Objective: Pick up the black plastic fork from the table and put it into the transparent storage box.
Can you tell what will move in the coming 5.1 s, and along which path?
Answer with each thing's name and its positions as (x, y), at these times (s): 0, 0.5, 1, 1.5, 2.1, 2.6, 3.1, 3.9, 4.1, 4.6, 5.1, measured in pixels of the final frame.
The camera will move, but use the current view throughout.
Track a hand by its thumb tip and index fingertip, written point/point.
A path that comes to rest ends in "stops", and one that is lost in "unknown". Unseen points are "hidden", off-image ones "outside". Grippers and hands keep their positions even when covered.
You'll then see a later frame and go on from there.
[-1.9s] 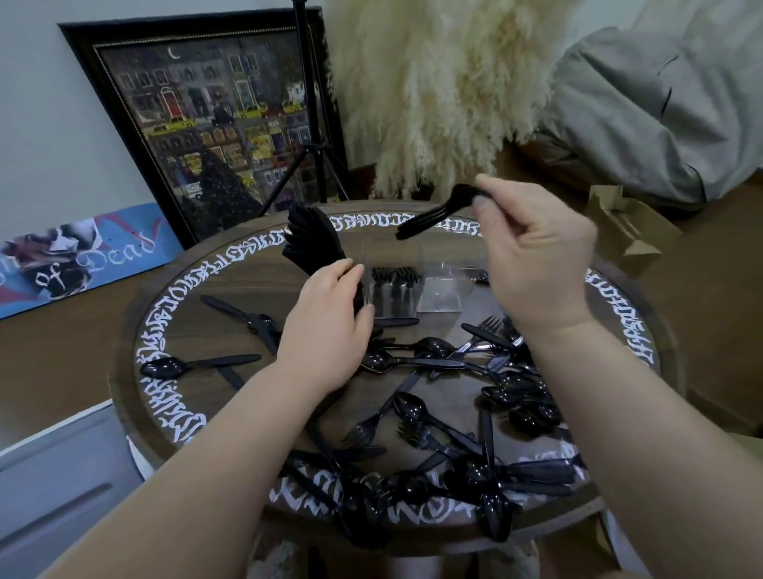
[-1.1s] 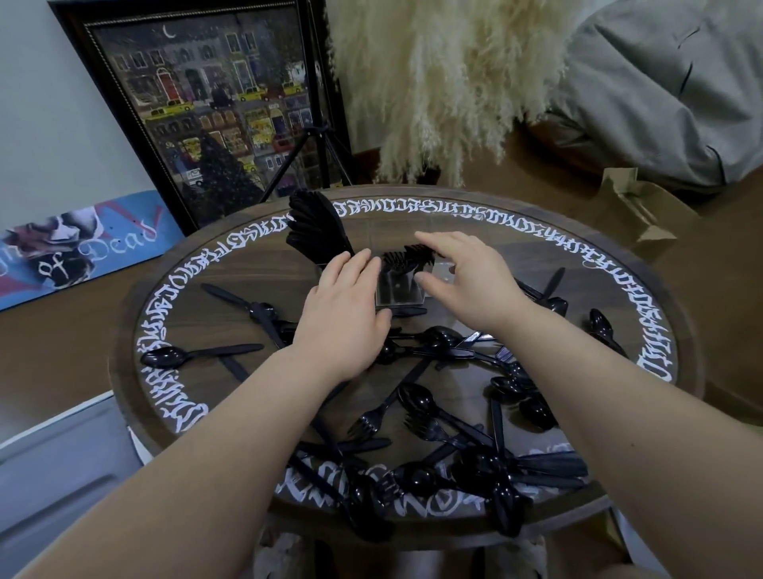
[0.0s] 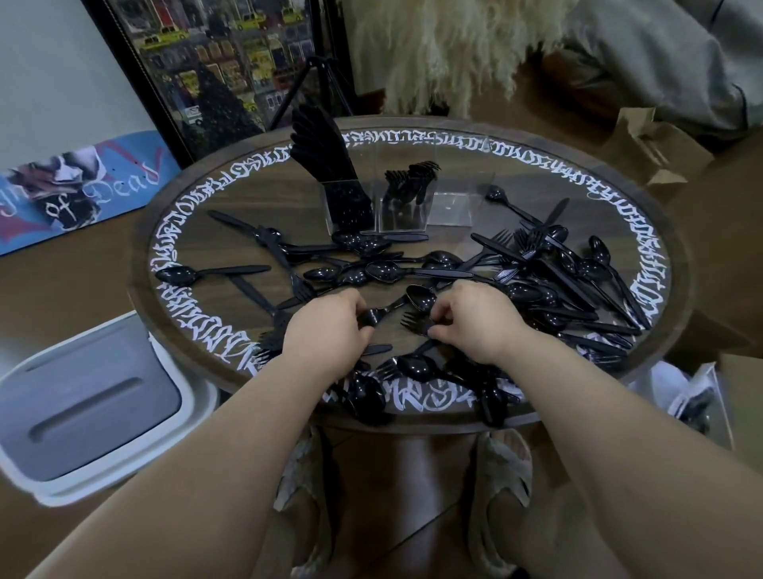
black plastic fork: (384, 310) (378, 291) (420, 271) (420, 279) (409, 233) (412, 242) (415, 232) (398, 180) (404, 180) (412, 179) (402, 182)
black plastic fork: (427, 327) (394, 288) (424, 270) (424, 279) (412, 234) (413, 241) (417, 231) (399, 179) (405, 180) (414, 178) (403, 182)
black plastic fork: (411, 356) (411, 356) (404, 345) (385, 282) (407, 230) (412, 241) (415, 231) (397, 179) (403, 180) (411, 179) (401, 182)
left hand: (373, 319)/(363, 300) (369, 284)/(366, 279) (399, 370)/(370, 355) (369, 288)/(362, 294) (392, 254)/(394, 215) (390, 266)/(402, 257) (394, 252)/(405, 228) (374, 208)/(376, 169) (385, 199)/(376, 147) (396, 180)/(406, 157) (355, 218)/(355, 173)
right hand: (424, 329)/(430, 318) (385, 292)/(387, 289) (424, 272)/(420, 263) (428, 278)/(423, 272) (429, 243)/(416, 228) (452, 226)/(447, 193) (461, 214)/(452, 192) (406, 171)/(393, 159) (423, 175)/(415, 134) (420, 180)/(420, 159) (419, 216)/(419, 186)

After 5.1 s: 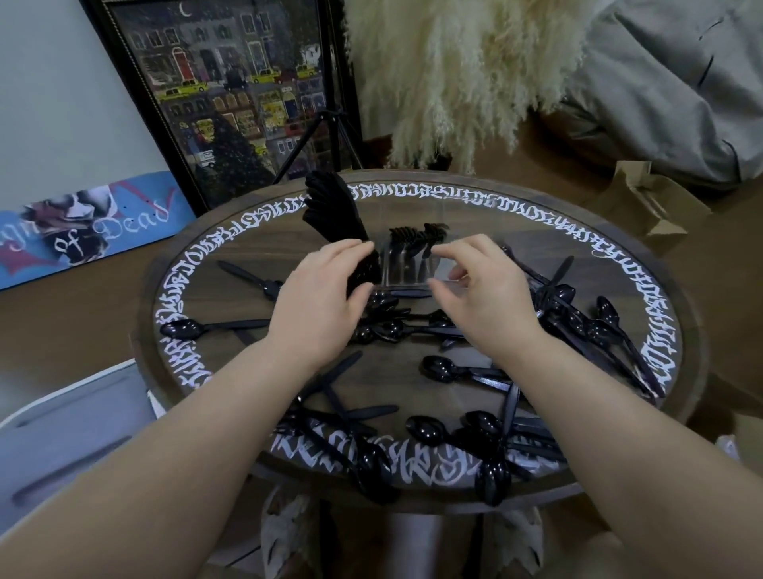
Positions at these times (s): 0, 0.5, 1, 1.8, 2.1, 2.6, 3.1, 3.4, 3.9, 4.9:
black plastic fork: (261, 352) (261, 352) (268, 358) (277, 339) (281, 367) (277, 330) (341, 362) (380, 333) (409, 351) (402, 333)
black plastic fork: (289, 314) (289, 314) (289, 314) (289, 314) (318, 293) (289, 286) (388, 285) (432, 290) (439, 287) (418, 332)
left hand: (366, 282)/(367, 238) (243, 394)/(255, 367) (282, 403)/(292, 376) (224, 324)/(236, 317) (239, 326)/(249, 308) (243, 307)/(244, 287) (332, 293)/(313, 273) (375, 319)/(387, 297) (416, 336)/(419, 300) (395, 338)/(402, 297)
right hand: (430, 281)/(430, 252) (333, 373)/(321, 366) (310, 375)/(296, 373) (350, 289)/(330, 280) (322, 305)/(338, 312) (309, 301)/(319, 303) (402, 308)/(403, 303) (427, 317)/(425, 318) (428, 311)/(431, 333) (422, 341)/(424, 342)

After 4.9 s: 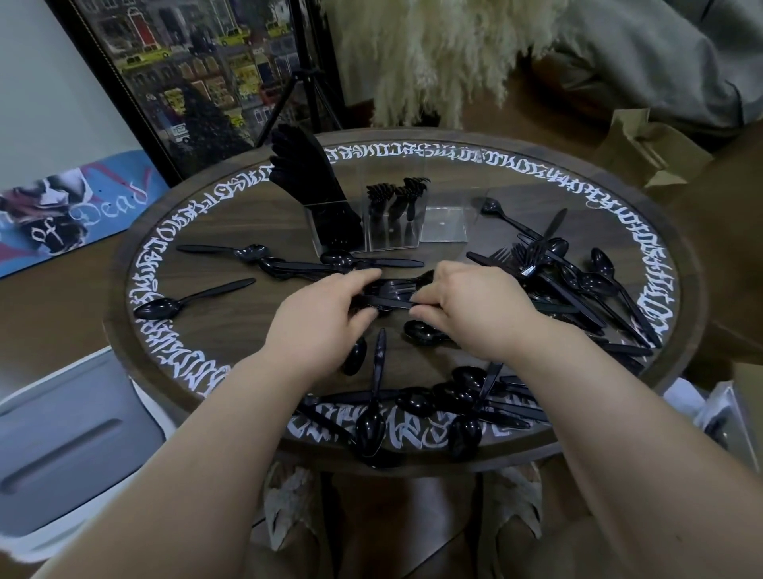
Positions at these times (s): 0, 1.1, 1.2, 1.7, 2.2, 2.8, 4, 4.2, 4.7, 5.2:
black plastic fork: (384, 296) (380, 286) (374, 280) (374, 278) (389, 268) (395, 272) (439, 131) (441, 108) (403, 196) (402, 204)
black plastic fork: (399, 294) (386, 283) (378, 279) (378, 277) (392, 268) (397, 271) (441, 130) (443, 107) (404, 196) (404, 204)
black plastic fork: hidden hidden hidden (451, 285) (400, 261) (398, 270) (441, 135) (444, 112) (405, 196) (405, 204)
left hand: (377, 302)/(382, 258) (377, 291)/(380, 274) (370, 287)/(372, 269) (366, 282)/(372, 260) (378, 278)/(385, 250) (381, 284)/(386, 252) (361, 199)/(352, 158) (381, 205)/(367, 161) (375, 228)/(369, 183) (374, 232)/(364, 177)
right hand: (404, 303)/(408, 305) (418, 268)/(406, 259) (457, 249)/(421, 249) (462, 242)/(458, 234) (437, 251)/(436, 249) (438, 250)/(441, 245) (510, 112)/(506, 94) (487, 83)/(479, 77) (433, 192)/(407, 161) (441, 195)/(410, 164)

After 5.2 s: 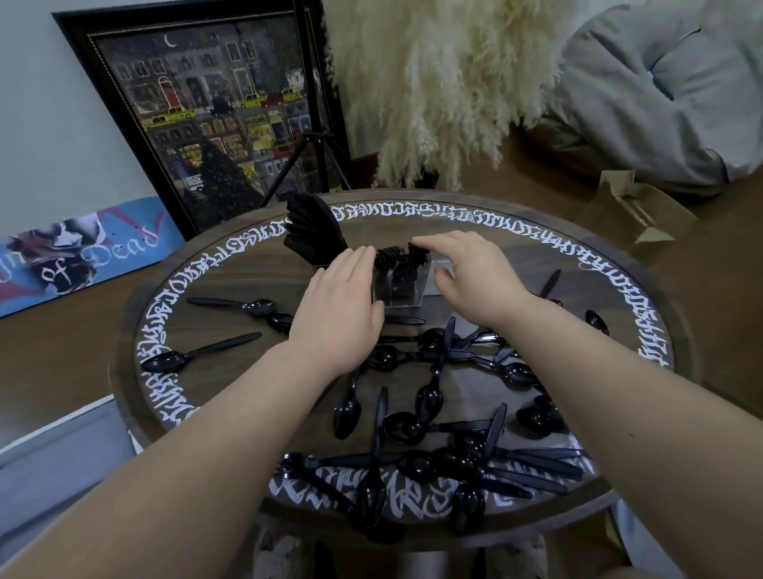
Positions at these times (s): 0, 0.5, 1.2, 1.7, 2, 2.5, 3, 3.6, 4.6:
black plastic fork: (481, 328) (481, 328) (481, 328) (481, 328) (481, 328) (477, 337) (477, 330) (446, 299) (401, 368)
bunch of black plastic forks: hidden hidden hidden hidden (538, 313) (529, 332) (562, 328) (521, 313) (433, 356)
left hand: (379, 296)/(371, 245) (412, 409)/(404, 347) (459, 483)/(437, 400) (463, 394)/(468, 359) (486, 350)/(497, 309) (479, 341)/(467, 344) (477, 330)/(467, 325) (452, 305)/(440, 303) (388, 367)/(412, 372)
right hand: (443, 262)/(414, 233) (499, 357)/(470, 323) (557, 410)/(548, 372) (562, 337)/(540, 307) (569, 314)/(559, 278) (544, 318)/(529, 313) (548, 336)/(564, 339) (521, 327)/(537, 330) (400, 361)/(412, 363)

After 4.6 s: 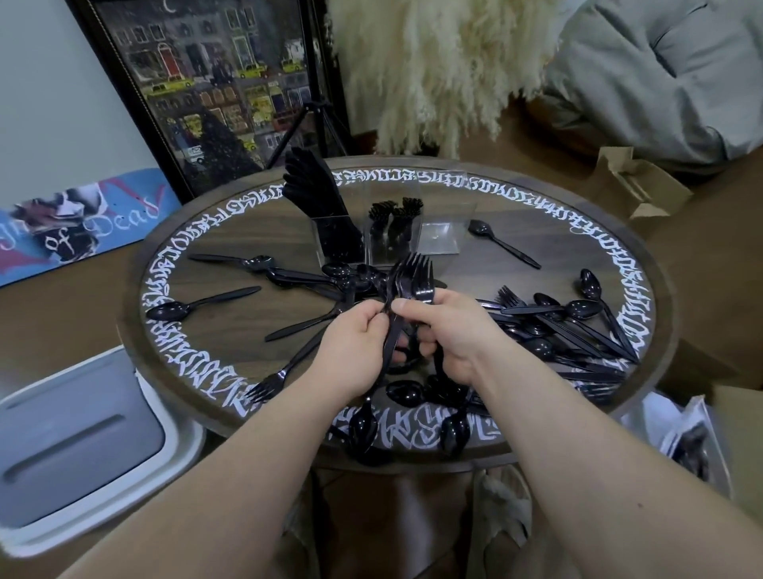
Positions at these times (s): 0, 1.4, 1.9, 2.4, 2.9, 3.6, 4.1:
black plastic fork: (392, 313) (405, 296) (407, 292) (411, 278) (430, 137) (409, 212) (409, 212)
bunch of black plastic forks: (422, 298) (410, 293) (410, 289) (415, 276) (433, 136) (411, 212) (411, 212)
left hand: (380, 310)/(403, 314) (411, 309)/(414, 329) (401, 298)/(395, 310) (400, 289)/(412, 278) (385, 232)/(373, 187) (385, 247)/(371, 191) (412, 283)/(415, 238)
right hand: (391, 304)/(402, 304) (431, 274)/(415, 246) (438, 273)/(424, 240) (443, 266)/(434, 247) (474, 121)/(463, 101) (436, 209)/(412, 167) (532, 259)/(516, 211)

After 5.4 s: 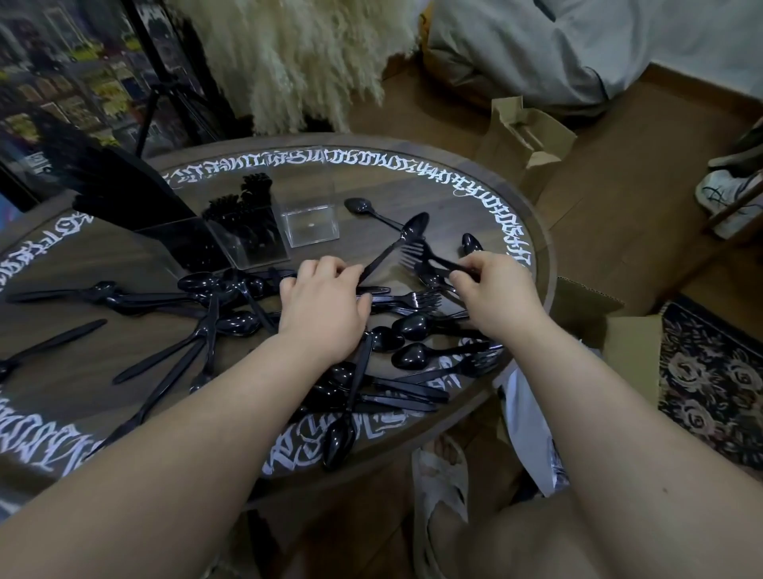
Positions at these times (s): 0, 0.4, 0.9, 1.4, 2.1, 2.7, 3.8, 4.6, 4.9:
black plastic fork: (444, 263) (395, 273) (344, 258) (337, 255) (362, 279) (369, 274) (230, 316) (225, 332) (211, 329)
black plastic fork: (399, 302) (399, 302) (399, 302) (396, 300) (397, 305) (384, 288) (233, 316) (226, 333) (212, 331)
black plastic fork: hidden hidden hidden hidden hidden hidden (396, 315) (320, 353) (301, 370)
left hand: (369, 287)/(360, 263) (392, 255)/(378, 297) (343, 264)/(346, 280) (328, 261)/(342, 258) (364, 285)/(349, 305) (364, 276)/(365, 287) (235, 323)/(228, 354) (226, 346)/(222, 371) (203, 344)/(215, 349)
right hand: (453, 269)/(451, 276) (412, 295)/(399, 286) (439, 286)/(434, 274) (433, 287)/(428, 281) (442, 274)/(453, 278) (418, 272)/(416, 272) (427, 363)/(423, 366) (336, 331)/(329, 324) (308, 344)/(283, 348)

